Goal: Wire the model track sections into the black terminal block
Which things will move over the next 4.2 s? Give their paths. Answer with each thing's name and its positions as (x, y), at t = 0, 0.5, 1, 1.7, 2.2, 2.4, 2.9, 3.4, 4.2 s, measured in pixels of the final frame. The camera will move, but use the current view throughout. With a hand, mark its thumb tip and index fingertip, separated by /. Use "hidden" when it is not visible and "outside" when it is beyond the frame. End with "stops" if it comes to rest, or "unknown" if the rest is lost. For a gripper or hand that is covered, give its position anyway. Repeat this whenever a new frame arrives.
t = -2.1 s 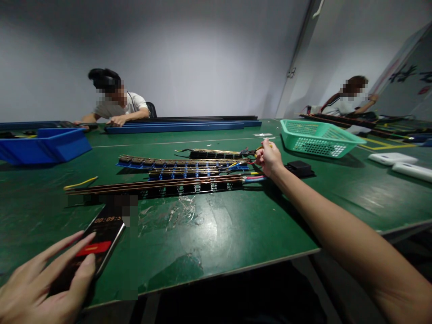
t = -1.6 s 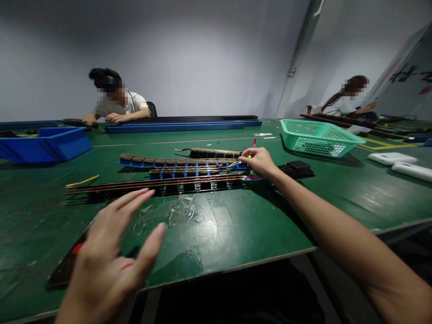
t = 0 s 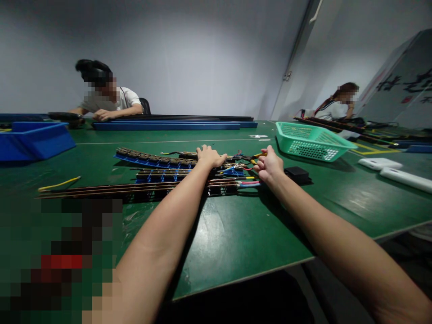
yellow-handled pliers: (259, 159) (259, 158) (287, 191) (255, 196) (268, 201) (270, 198) (273, 165) (269, 167) (269, 164)
black terminal block: (297, 175) (297, 175) (297, 175) (288, 158) (287, 181) (298, 173) stops
right hand: (267, 143)/(263, 150) (255, 150)/(254, 149) (307, 192)/(290, 180) (247, 216)/(237, 207) (282, 182)/(276, 195) (265, 201)/(261, 198) (281, 146)/(267, 156) (268, 145)/(258, 159) (267, 152)/(258, 156)

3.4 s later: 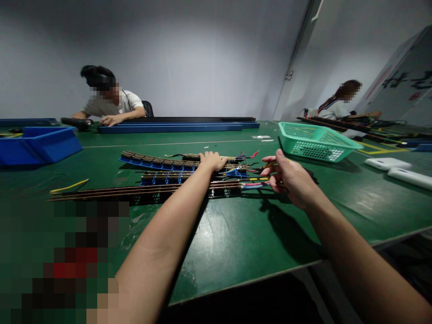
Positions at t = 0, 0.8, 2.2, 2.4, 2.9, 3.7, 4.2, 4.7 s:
yellow-handled pliers: (273, 169) (273, 167) (264, 148) (256, 152) (261, 153) (274, 151) (241, 180) (258, 160)
right hand: (272, 147)/(262, 161) (271, 155)/(261, 159) (261, 131)/(259, 139) (250, 140)/(249, 148) (254, 142)/(252, 150) (279, 128)/(274, 140) (232, 181)/(237, 182) (249, 161)/(252, 152)

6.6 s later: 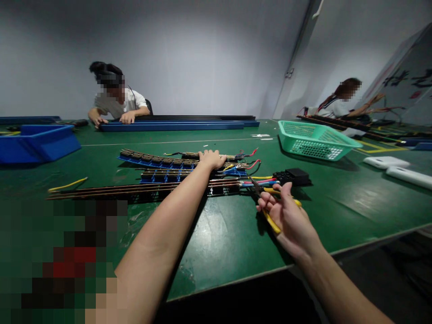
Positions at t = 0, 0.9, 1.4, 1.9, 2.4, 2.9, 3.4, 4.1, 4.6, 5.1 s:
yellow-handled pliers: (269, 201) (243, 159) (224, 179) (245, 155) (249, 149) (265, 147) (254, 161) (269, 145) (260, 146) (251, 154)
black terminal block: (293, 177) (306, 175) stops
right hand: (283, 178)/(274, 187) (242, 133)/(234, 153) (215, 182)/(216, 184) (248, 144)/(239, 150) (250, 152)/(248, 137) (260, 142)/(261, 138) (244, 161)/(247, 163) (266, 135)/(265, 136) (252, 144)/(254, 141) (243, 153)/(248, 154)

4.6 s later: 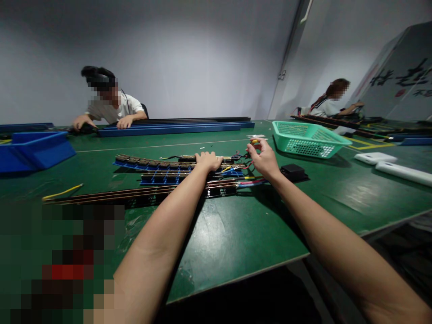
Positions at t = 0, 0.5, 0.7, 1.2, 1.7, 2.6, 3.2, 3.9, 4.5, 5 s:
yellow-handled pliers: (254, 147) (247, 155) (258, 160) (265, 166) (279, 197) (253, 197) (265, 199) (273, 188) (231, 159) (223, 180)
right hand: (247, 145)/(248, 142) (238, 154)/(244, 154) (259, 141)/(262, 147) (253, 169)/(259, 155) (274, 207)/(284, 180) (249, 218)/(239, 203) (264, 188)/(268, 202) (264, 209)/(272, 188) (224, 162)/(222, 158) (223, 201)/(212, 195)

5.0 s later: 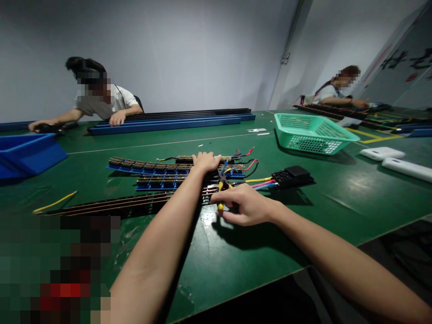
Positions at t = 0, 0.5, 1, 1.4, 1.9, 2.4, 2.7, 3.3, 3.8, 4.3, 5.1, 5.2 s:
yellow-handled pliers: (222, 189) (266, 148) (247, 172) (258, 151) (262, 146) (240, 166) (257, 149) (278, 194) (267, 206) (253, 209) (257, 206) (261, 202)
black terminal block: (294, 176) (294, 176) (294, 176) (294, 176) (294, 176) (294, 176) (294, 176) (294, 176) (291, 173) (292, 173) (293, 167) (295, 168)
right hand: (223, 213)/(211, 206) (271, 139)/(268, 130) (242, 177)/(238, 177) (252, 148)/(249, 146) (258, 139)/(258, 135) (235, 171)/(234, 169) (253, 146)/(253, 142) (270, 206)/(282, 176) (259, 215)/(257, 192) (246, 231)/(242, 219) (242, 214)/(252, 215) (245, 206)/(258, 211)

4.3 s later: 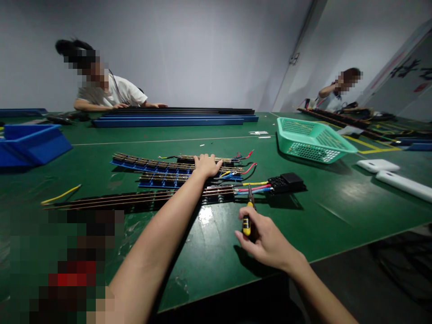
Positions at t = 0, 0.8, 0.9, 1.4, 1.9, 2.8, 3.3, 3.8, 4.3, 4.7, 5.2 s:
yellow-handled pliers: (248, 212) (252, 210) (256, 207) (271, 208) (250, 176) (236, 177) (265, 159) (249, 164) (253, 155) (257, 154) (238, 168)
black terminal block: (287, 183) (288, 180) (290, 182) (297, 196) stops
right hand: (240, 232)/(237, 221) (238, 217)/(246, 218) (241, 210)/(253, 215) (258, 199)/(264, 209) (255, 153)/(239, 170) (237, 163)/(223, 168) (265, 153)/(258, 146) (241, 168)/(238, 161) (245, 155)/(246, 144) (252, 157)/(255, 143) (235, 172)/(232, 169)

